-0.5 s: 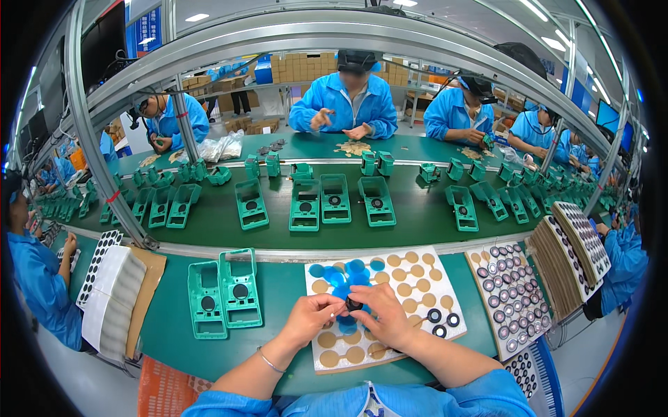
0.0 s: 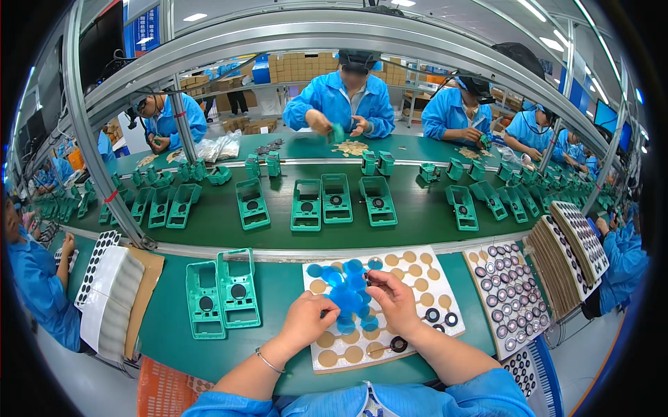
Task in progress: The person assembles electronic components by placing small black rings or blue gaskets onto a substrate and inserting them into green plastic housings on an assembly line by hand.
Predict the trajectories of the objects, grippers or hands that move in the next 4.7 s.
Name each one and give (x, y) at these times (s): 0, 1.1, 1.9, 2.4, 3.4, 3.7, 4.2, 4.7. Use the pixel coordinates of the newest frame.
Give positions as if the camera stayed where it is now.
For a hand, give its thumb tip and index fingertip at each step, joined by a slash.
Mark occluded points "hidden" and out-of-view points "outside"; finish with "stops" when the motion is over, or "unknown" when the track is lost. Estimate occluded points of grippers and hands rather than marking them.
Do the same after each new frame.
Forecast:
small round black speaker: (367, 277) (325, 285) (321, 207) (324, 208) (330, 206) (332, 206) (334, 205) (345, 204)
left hand: (338, 313)/(335, 311) (314, 283)/(317, 281) (345, 314)/(339, 300) (345, 314)/(340, 301) (344, 314)/(339, 302) (341, 311)/(336, 300) (343, 315)/(338, 303) (331, 298)/(325, 284)
right hand: (366, 291)/(368, 274) (331, 295)/(326, 282) (323, 212)/(321, 208) (326, 213)/(324, 207) (327, 219)/(329, 204) (337, 207)/(335, 193) (343, 218)/(336, 205) (393, 212)/(389, 201)

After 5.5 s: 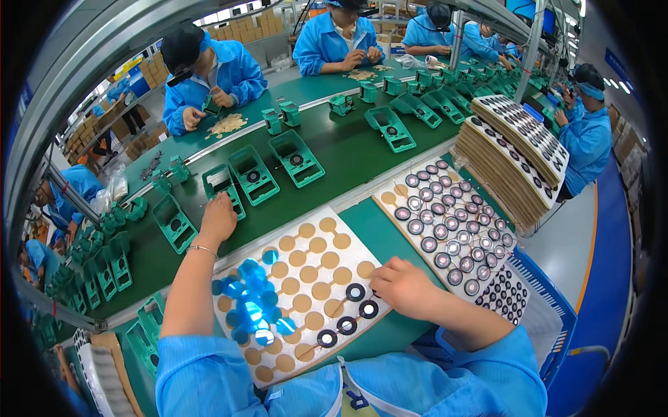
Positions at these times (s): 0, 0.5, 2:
left hand: (231, 215)/(227, 204) (269, 287)/(269, 275) (283, 325)/(277, 331)
right hand: (384, 293)/(376, 287) (374, 303)/(373, 297) (338, 299)/(335, 303)

